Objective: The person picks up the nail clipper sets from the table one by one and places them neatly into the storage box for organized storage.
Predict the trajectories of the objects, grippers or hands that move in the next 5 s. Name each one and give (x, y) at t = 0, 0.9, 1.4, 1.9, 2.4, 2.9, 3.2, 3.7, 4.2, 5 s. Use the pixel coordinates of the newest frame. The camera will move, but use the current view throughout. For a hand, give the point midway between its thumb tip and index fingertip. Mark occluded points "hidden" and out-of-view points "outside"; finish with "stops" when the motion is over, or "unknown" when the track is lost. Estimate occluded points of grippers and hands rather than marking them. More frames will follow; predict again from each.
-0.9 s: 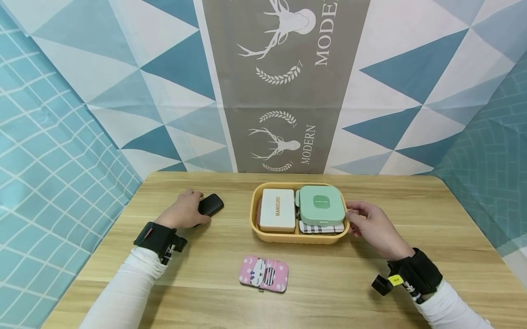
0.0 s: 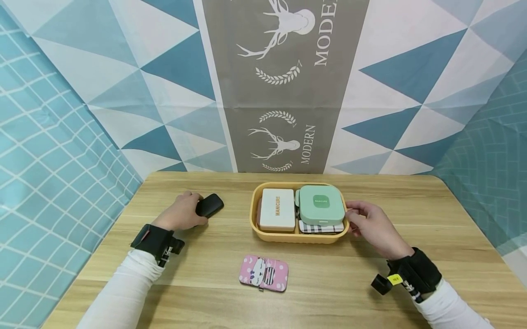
black nail clipper case: (208, 206) (207, 206) (206, 206) (205, 203) (206, 199) (210, 196) (213, 193) (221, 188) (230, 185) (241, 183)
left hand: (199, 211) (199, 211) (198, 210) (197, 208) (197, 204) (201, 199) (205, 196) (213, 191) (223, 187) (234, 185)

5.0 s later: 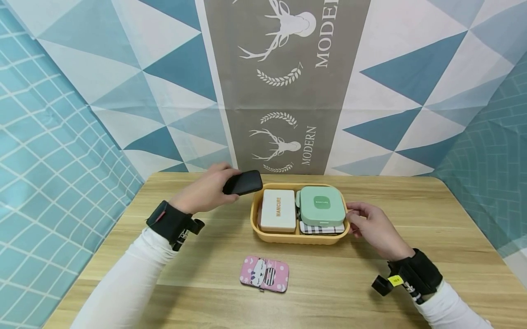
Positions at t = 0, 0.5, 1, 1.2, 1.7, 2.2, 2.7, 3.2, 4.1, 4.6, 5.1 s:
black nail clipper case: (242, 184) (249, 183) (259, 183) (263, 184) (271, 185) (277, 189) (281, 191) stops
left hand: (235, 185) (243, 185) (252, 185) (256, 186) (264, 187) (271, 190) (275, 193) stops

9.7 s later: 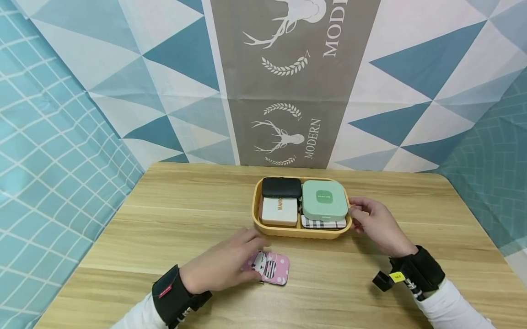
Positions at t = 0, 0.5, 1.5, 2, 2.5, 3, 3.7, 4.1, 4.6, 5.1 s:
pink cartoon nail clipper case: (266, 267) (266, 267) (266, 267) (266, 267) (265, 269) (265, 269) (263, 263) (260, 258) (258, 250) (257, 241)
left hand: (262, 264) (264, 268) (259, 269) (257, 271) (257, 272) (257, 271) (254, 265) (251, 261) (248, 252) (246, 243)

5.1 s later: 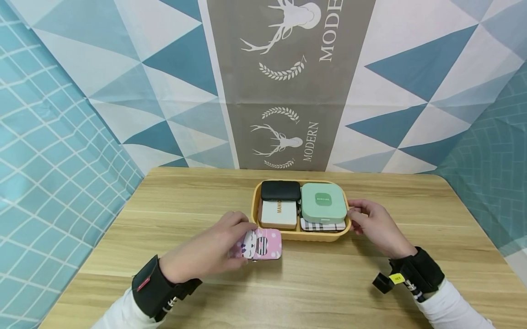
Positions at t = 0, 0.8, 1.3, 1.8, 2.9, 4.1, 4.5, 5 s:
pink cartoon nail clipper case: (256, 244) (257, 228) (260, 220) (264, 216) (272, 212) (280, 211) stops
left hand: (246, 246) (248, 229) (251, 222) (254, 216) (263, 213) (270, 214) stops

